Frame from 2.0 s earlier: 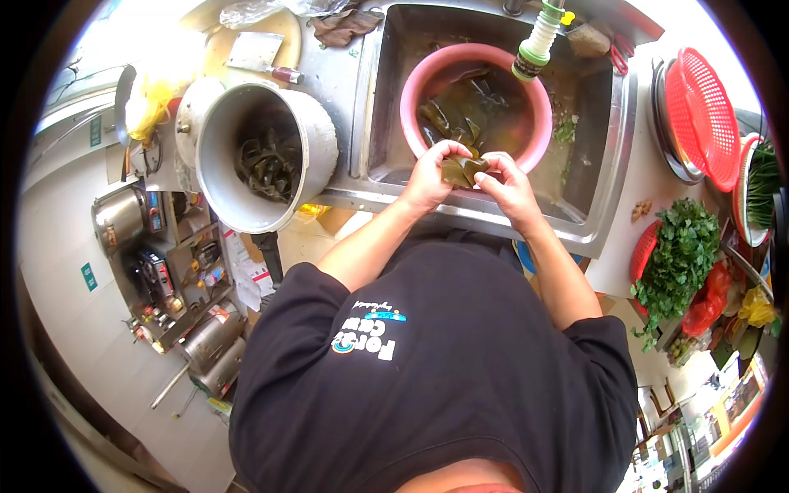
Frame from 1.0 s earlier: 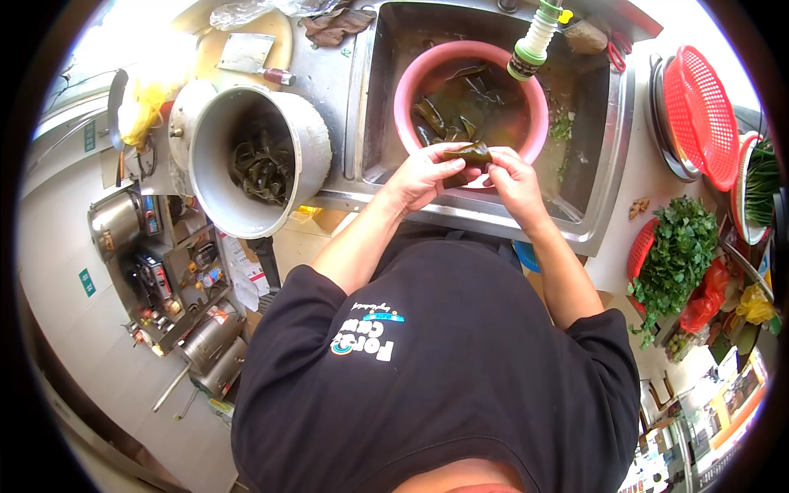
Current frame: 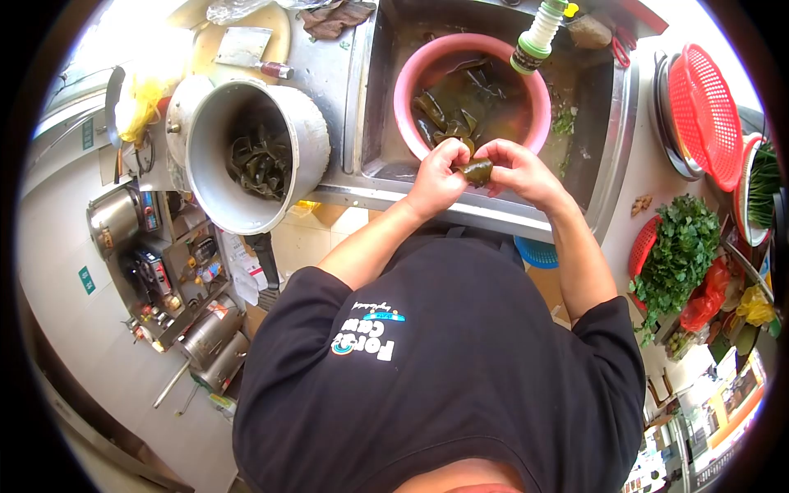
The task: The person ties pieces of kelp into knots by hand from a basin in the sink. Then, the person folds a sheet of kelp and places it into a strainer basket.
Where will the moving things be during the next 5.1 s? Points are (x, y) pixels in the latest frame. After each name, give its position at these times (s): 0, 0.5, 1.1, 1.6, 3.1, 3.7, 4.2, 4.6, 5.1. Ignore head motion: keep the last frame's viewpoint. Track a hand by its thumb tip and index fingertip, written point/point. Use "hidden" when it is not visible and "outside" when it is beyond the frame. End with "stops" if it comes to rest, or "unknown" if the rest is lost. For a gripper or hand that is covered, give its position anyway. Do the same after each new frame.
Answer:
narrow olive kelp strip: (477, 171) (518, 132) (479, 149) (447, 163) (187, 188) hidden hidden hidden hidden
narrow olive kelp strip: hidden hidden hidden hidden (393, 146) (445, 79) (455, 134) (460, 135) (443, 134)
left hand: (469, 166)/(463, 164) (467, 150)/(469, 149) (476, 163)/(475, 166) (444, 144)/(448, 154) (385, 114)/(392, 115) (441, 131)/(470, 103) (438, 140)/(440, 146) (414, 137)/(423, 149) (450, 143)/(456, 142)
right hand: (488, 171)/(478, 159) (548, 125)/(546, 122) (479, 166)/(463, 148) (463, 152)/(456, 151) (202, 135)/(189, 112) (472, 54)/(445, 53) (493, 132)/(478, 108) (528, 121)/(525, 111) (452, 166)/(449, 163)

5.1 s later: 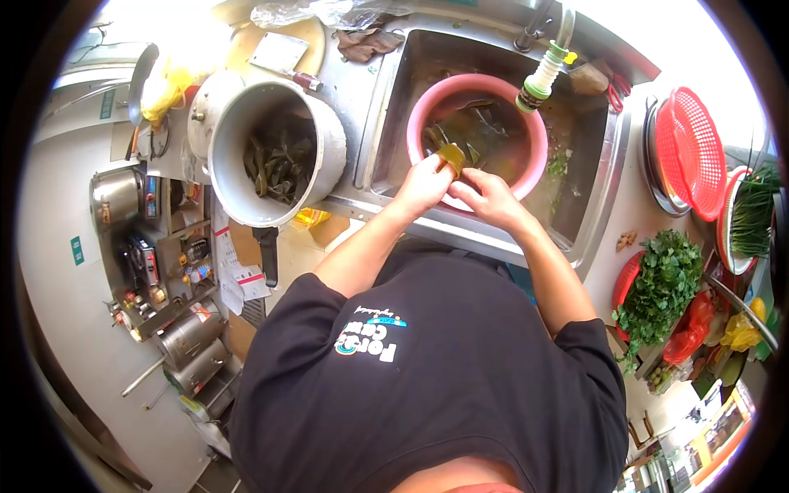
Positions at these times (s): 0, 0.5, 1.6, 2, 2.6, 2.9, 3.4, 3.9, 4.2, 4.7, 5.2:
narrow olive kelp strip: (451, 158) (457, 168) (474, 173) (461, 159) (461, 155) (452, 176) (461, 193) (481, 162) (483, 169) (445, 177) (303, 175)
left hand: (456, 167)/(462, 167) (459, 161)/(459, 157) (470, 176)/(473, 173) (467, 164)/(460, 155) (466, 169)/(468, 162) (462, 169)/(456, 160) (465, 196)/(463, 182) (453, 178)/(455, 161) (439, 181)/(445, 183) (433, 185)/(433, 175) (282, 197)/(290, 174)
right hand: (457, 186)/(454, 184) (462, 183)/(464, 180) (479, 178)/(473, 167) (474, 192)/(465, 188) (480, 175)/(484, 151) (474, 195)/(473, 164) (472, 191)/(463, 174) (490, 157)/(484, 155) (536, 149)/(535, 156) (447, 188)/(442, 142) (401, 177)/(395, 140)

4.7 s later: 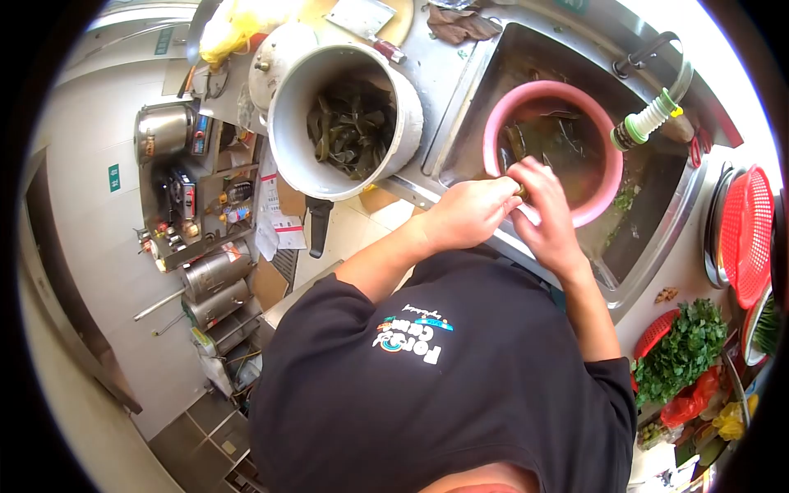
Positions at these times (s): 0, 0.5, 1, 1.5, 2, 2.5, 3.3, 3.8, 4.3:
narrow olive kelp strip: (521, 191) (375, 160) (359, 122) stops
long tapering kelp strip: hidden hidden (546, 166) (573, 161) (535, 161) (531, 165) (462, 125) (488, 87) (545, 167)
left hand: (513, 203)/(514, 192) (352, 187)/(365, 163) (332, 141)/(330, 125) (531, 179)/(533, 168) (552, 158)/(558, 154) (557, 184)/(561, 175) (271, 70)/(294, 49) (553, 144)/(564, 127) (572, 196)/(573, 189)
right hand: (524, 209)/(534, 161) (482, 186)/(485, 147) (546, 173)/(554, 160) (594, 167)/(591, 156) (569, 184)/(567, 171) (555, 183)/(551, 168) (625, 213)/(633, 211) (631, 196)/(629, 187) (611, 183)/(605, 168)

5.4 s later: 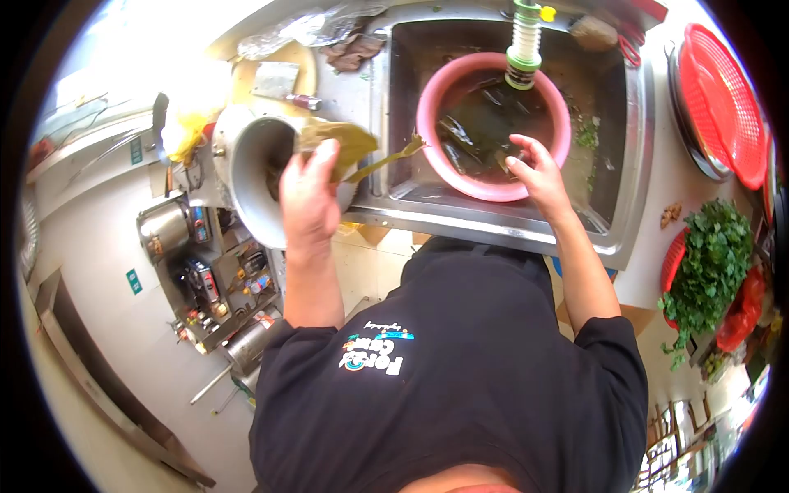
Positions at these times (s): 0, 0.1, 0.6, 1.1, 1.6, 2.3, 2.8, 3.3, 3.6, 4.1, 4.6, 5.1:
long tapering kelp strip: (341, 145) (276, 168) (187, 238) (293, 179) (293, 179) (293, 179) (293, 179) (293, 179) (293, 179) (293, 179) hidden hidden
brown-green kelp strip: (509, 161) (508, 156) (502, 161) (491, 180) (480, 152) (470, 162) (459, 164) (477, 166) (482, 170) (489, 175) (489, 187) (484, 199)
left hand: (326, 147)/(325, 134) (248, 172)/(238, 148) (124, 264)/(118, 245) (422, 211)/(406, 147) (447, 145)/(456, 137) (463, 184)/(485, 150) (458, 164)/(464, 150) (471, 179)/(473, 175) (481, 186)/(483, 181) (492, 195)/(490, 186) (485, 185)/(486, 168) (489, 187)/(487, 177)
right hand: (509, 161)/(511, 140) (506, 163)/(506, 143) (497, 161)/(493, 147) (491, 165)/(484, 154) (507, 164)/(500, 144) (488, 142)/(483, 143) (471, 173)/(462, 169) (477, 194)/(473, 178) (480, 191)/(484, 193) (513, 175)/(504, 178) (496, 194)/(492, 171) (498, 195)/(490, 164)

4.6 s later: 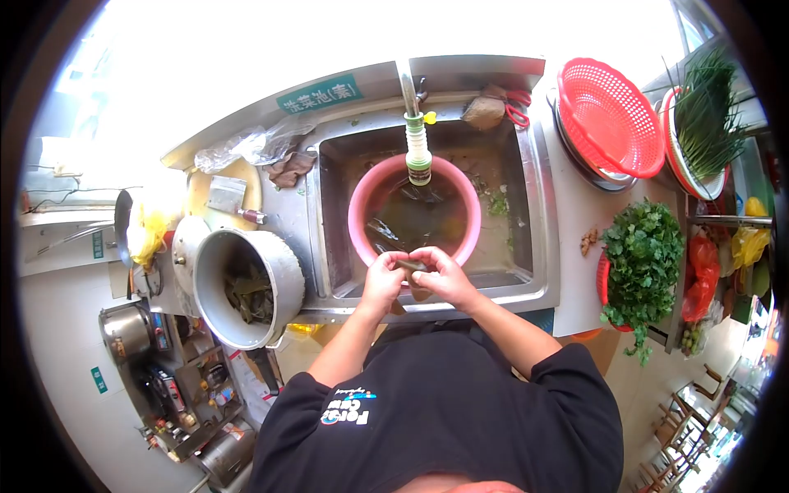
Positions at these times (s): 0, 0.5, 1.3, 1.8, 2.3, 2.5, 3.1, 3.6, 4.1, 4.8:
brown-green kelp strip: (413, 271) (412, 282) (442, 247) (412, 253) (399, 257) (399, 258) (364, 274) (242, 332) (241, 289) hidden
large wide kelp sheet: hidden hidden hidden hidden hidden hidden hidden hidden (365, 229) (382, 222)
left hand: (409, 270)/(407, 256) (412, 271)/(409, 263) (396, 271)/(401, 267) (406, 271)/(409, 264) (380, 262)/(387, 258) (371, 262)/(378, 258) (354, 289)/(354, 288) (209, 320)/(221, 320) (218, 322)/(211, 312) (374, 255)/(373, 254)
right hand: (416, 274)/(409, 257) (420, 275)/(410, 251) (493, 210)/(487, 213) (419, 259)/(416, 250) (406, 269)/(400, 264) (406, 267)/(406, 265) (360, 285)/(363, 282) (270, 302)/(271, 304) (316, 260)/(308, 253) (401, 236)/(400, 241)

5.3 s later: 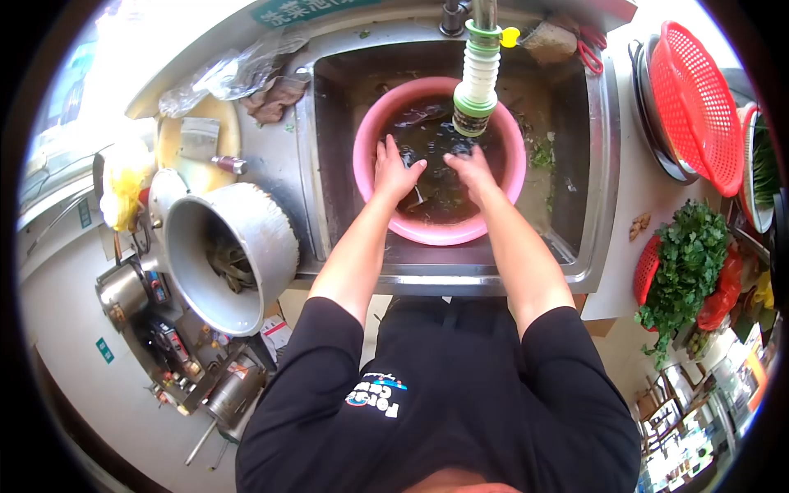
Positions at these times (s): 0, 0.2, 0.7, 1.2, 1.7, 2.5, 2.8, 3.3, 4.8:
large wide kelp sheet: (432, 166) (430, 176) (397, 184) (328, 243) (388, 182) (335, 267) (289, 246) (397, 340) (598, 265)
left hand: (419, 164)/(390, 136) (429, 179)/(428, 169) (368, 220)/(371, 186) (208, 330)/(163, 266) (380, 227)/(398, 194) (323, 289)/(321, 255) (241, 373)/(208, 352) (356, 332)/(352, 322) (711, 110)/(678, 105)
right hand: (446, 158)/(460, 145) (436, 181)/(442, 164) (444, 211)/(465, 158) (391, 174)/(388, 154) (409, 230)/(384, 206) (463, 195)/(461, 157) (384, 193)/(378, 162) (420, 267)/(380, 201) (598, 272)/(618, 239)

